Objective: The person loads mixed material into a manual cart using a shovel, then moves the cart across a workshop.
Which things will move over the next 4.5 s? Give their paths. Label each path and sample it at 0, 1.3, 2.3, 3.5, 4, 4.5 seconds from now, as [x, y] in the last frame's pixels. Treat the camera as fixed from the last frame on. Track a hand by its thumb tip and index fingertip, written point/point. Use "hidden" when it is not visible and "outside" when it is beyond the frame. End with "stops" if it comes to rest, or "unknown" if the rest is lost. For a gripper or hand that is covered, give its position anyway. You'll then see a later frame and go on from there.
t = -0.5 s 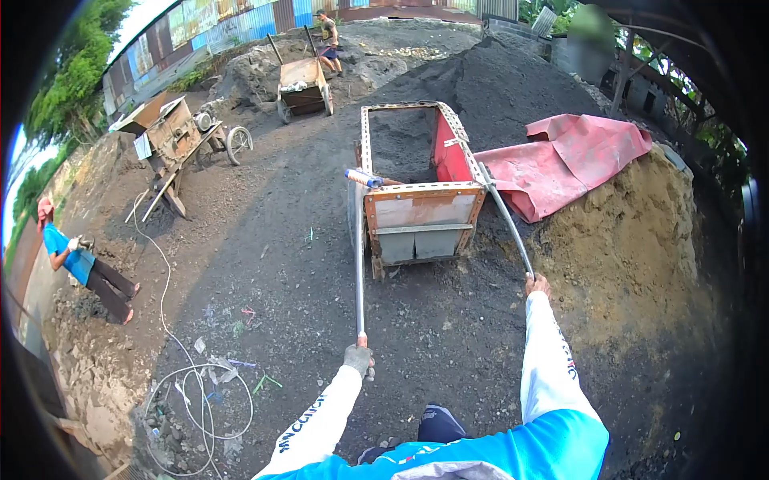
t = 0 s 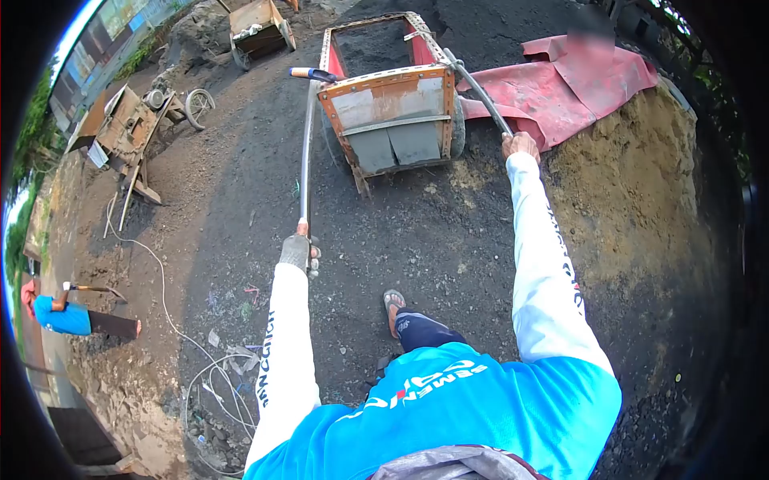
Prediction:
red-sided two-wheeled handcart: [388, 106] [397, 122] [394, 122] [392, 105] stops
shovel with blue grip: [327, 77] [327, 77] [327, 77] [303, 74] [312, 73] [313, 57]
left hand: [305, 223]/[315, 244] [280, 296]/[276, 303] [177, 282]/[180, 287] [268, 81]/[276, 76] [269, 54]/[273, 51] [261, 26]/[267, 21]
right hand: [507, 136]/[515, 145] [424, 293]/[441, 277] [254, 296]/[273, 297] [270, 79]/[278, 78] [283, 57]/[286, 53] [309, 48]/[312, 55]

